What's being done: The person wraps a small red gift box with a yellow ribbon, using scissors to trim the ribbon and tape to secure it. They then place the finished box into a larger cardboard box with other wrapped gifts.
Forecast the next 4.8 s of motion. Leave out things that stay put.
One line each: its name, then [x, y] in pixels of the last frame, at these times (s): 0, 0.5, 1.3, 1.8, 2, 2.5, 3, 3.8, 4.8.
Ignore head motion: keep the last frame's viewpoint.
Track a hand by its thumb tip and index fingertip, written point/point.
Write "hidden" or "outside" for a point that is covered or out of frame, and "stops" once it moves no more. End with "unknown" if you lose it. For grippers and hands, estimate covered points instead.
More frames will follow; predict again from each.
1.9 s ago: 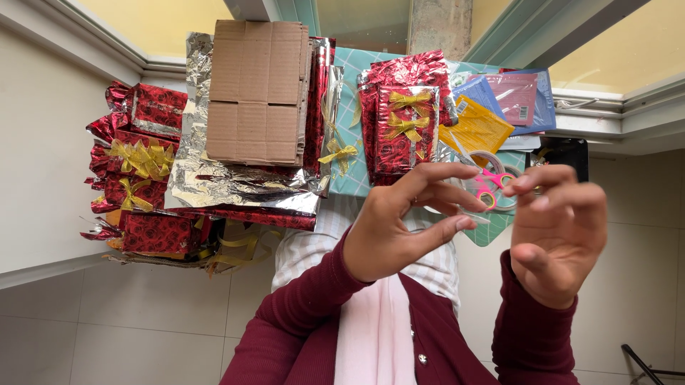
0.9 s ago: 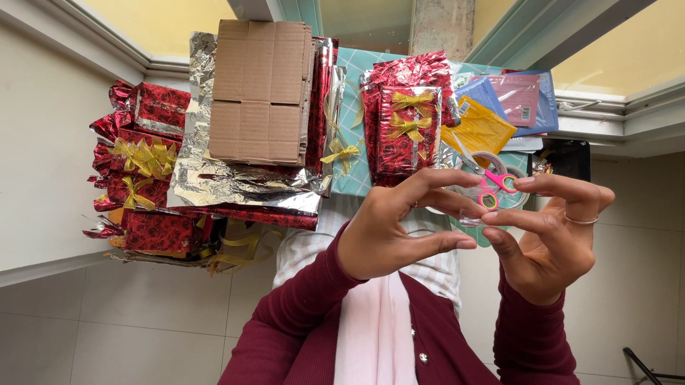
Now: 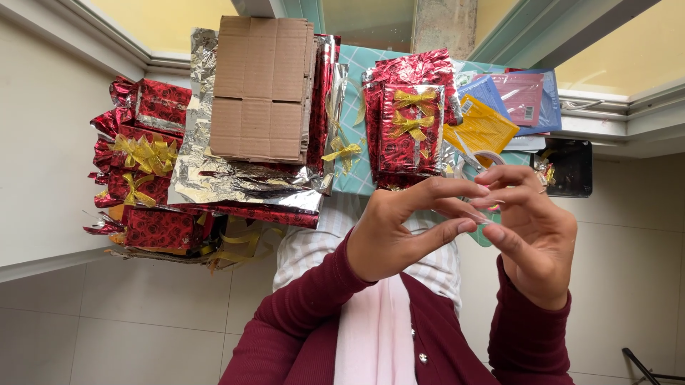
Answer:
small piece of tape: [481, 215] [464, 204] [472, 190] [473, 202] [474, 200] [470, 200] [467, 192] [474, 196] [460, 183]
left hand: [470, 228]/[479, 197] [463, 226]/[479, 190] [457, 198]/[457, 164] [450, 199]/[468, 179] [458, 208]/[470, 181] [459, 207]/[470, 176] [462, 201]/[462, 187] [468, 227]/[469, 187] [448, 184]/[449, 177]
right hand: [488, 226]/[484, 204] [485, 202]/[488, 198] [483, 210]/[528, 154] [487, 207]/[499, 205] [484, 204]/[497, 198] [478, 202]/[491, 198] [473, 190]/[482, 187] [488, 201]/[493, 196] [491, 184]/[462, 163]

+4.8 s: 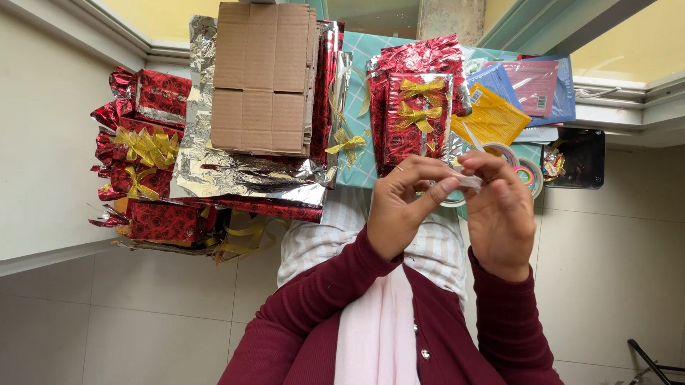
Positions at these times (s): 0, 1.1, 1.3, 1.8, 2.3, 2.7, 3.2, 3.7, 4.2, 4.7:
small piece of tape: [468, 181] [421, 148] [418, 146] [417, 143] [419, 140] [418, 141] [417, 140] [412, 140] [418, 143] [418, 143]
left hand: [456, 182]/[456, 175] [415, 154]/[415, 136] [413, 151]/[416, 136] [410, 143]/[412, 139] [415, 151]/[414, 136] [411, 139]/[413, 138] [410, 138]/[413, 137] [407, 139]/[408, 129] [398, 143]/[403, 137] [353, 154]/[357, 137]
right hand: [500, 182]/[470, 160] [424, 146]/[428, 140] [422, 145]/[424, 139] [418, 149]/[424, 136] [423, 143]/[427, 126] [423, 140]/[427, 135] [421, 140]/[426, 135] [423, 138]/[419, 136] [475, 126]/[478, 123] [457, 153]/[461, 147]

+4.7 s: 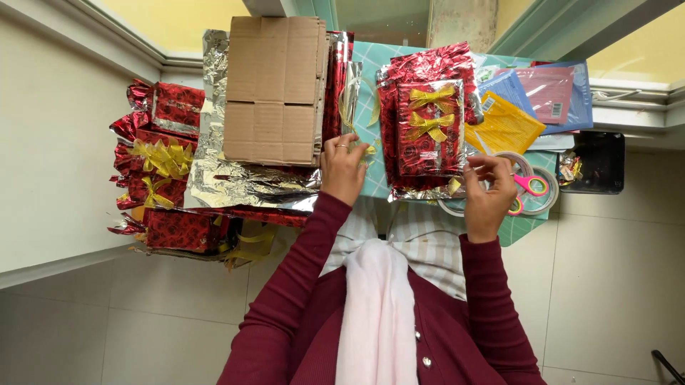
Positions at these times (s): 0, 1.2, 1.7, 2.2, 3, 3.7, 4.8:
yellow ribbon bow: [364, 151] [437, 190] [439, 188] [437, 189] [439, 183] [433, 190] [443, 203]
left hand: [362, 165]/[366, 149] [436, 189]/[447, 180] [443, 204]/[435, 168] [438, 198]/[432, 181] [432, 186]/[434, 185] [444, 206]/[439, 168] [441, 212]/[439, 197]
right hand: [467, 166]/[471, 161] [443, 199]/[449, 182] [444, 198]/[452, 188] [444, 194]/[447, 190] [438, 192]/[448, 183] [433, 199]/[441, 188] [456, 189]/[449, 182]

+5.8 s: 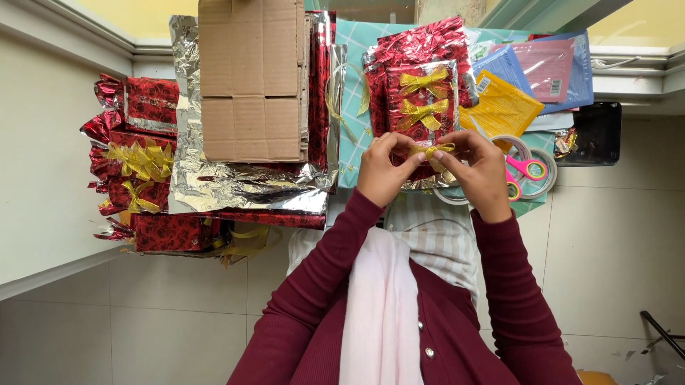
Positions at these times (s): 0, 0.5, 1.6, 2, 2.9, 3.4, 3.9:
red foil-wrapped gift box: [423, 112] [423, 112] [423, 110] [427, 109] [436, 124] [463, 131] [461, 145]
yellow ribbon bow: [431, 151] [424, 143] [421, 142] [423, 140] [432, 160] [450, 185] [442, 189]
left hand: [423, 157]/[413, 148] [416, 145]/[408, 139] [412, 142]/[386, 122] [419, 143]/[387, 116] [432, 161]/[390, 116] [449, 190]/[404, 107] [411, 229]/[394, 114]
right hand: [432, 153]/[440, 138] [432, 141]/[434, 130] [420, 137]/[448, 123] [420, 137]/[451, 124] [441, 151]/[480, 123] [454, 192]/[531, 131] [480, 190]/[498, 137]

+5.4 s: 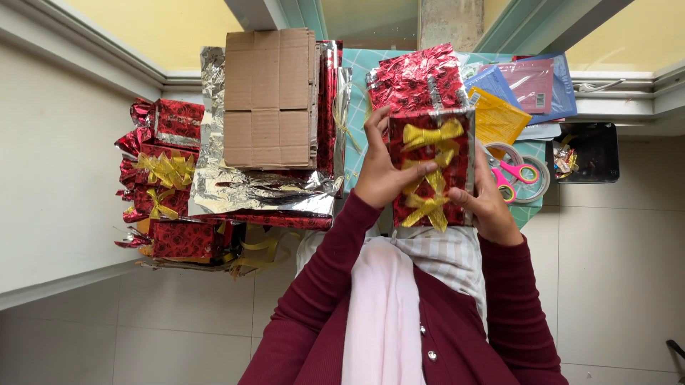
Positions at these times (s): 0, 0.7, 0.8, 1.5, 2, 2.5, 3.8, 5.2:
red foil-wrapped gift box: [431, 171] [425, 162] [428, 163] [492, 161] [459, 159] [456, 161] [405, 160] [154, 253]
yellow ribbon bow: [428, 207] [422, 203] [424, 204] [445, 198] [443, 213] [432, 211] [406, 206] [182, 257]
left hand: [437, 164]/[385, 101] [409, 150]/[376, 105] [398, 144]/[381, 107] [393, 169]/[385, 114] [463, 159]/[465, 128] [444, 145]/[438, 148] [399, 144]/[358, 87] [135, 292]/[127, 282]
right hand: [443, 185]/[469, 125] [420, 200]/[470, 127] [425, 208]/[472, 126] [487, 155]/[471, 131] [490, 166]/[482, 139] [471, 176]/[498, 134] [427, 158]/[436, 121] [160, 216]/[179, 227]

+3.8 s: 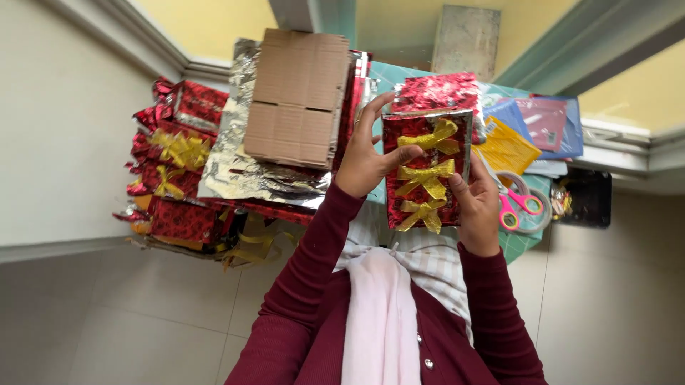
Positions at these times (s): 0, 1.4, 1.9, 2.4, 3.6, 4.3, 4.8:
red foil-wrapped gift box: [428, 169] [155, 228] [164, 219] [167, 217] [181, 227] [157, 223] [158, 221]
yellow ribbon bow: [423, 213] [183, 237] [189, 227] [191, 226] [206, 235] [183, 232] [183, 230]
left hand: [427, 152]/[394, 94] [131, 265]/[122, 253] [136, 252]/[131, 244] [146, 246]/[136, 241] [158, 257]/[160, 255] [143, 246]/[139, 244] [149, 250]/[143, 246]
right hand: [450, 170]/[462, 137] [169, 192]/[185, 207] [181, 191]/[183, 189] [183, 198]/[181, 186] [226, 222]/[238, 216] [200, 220]/[214, 213] [200, 221]/[209, 214]

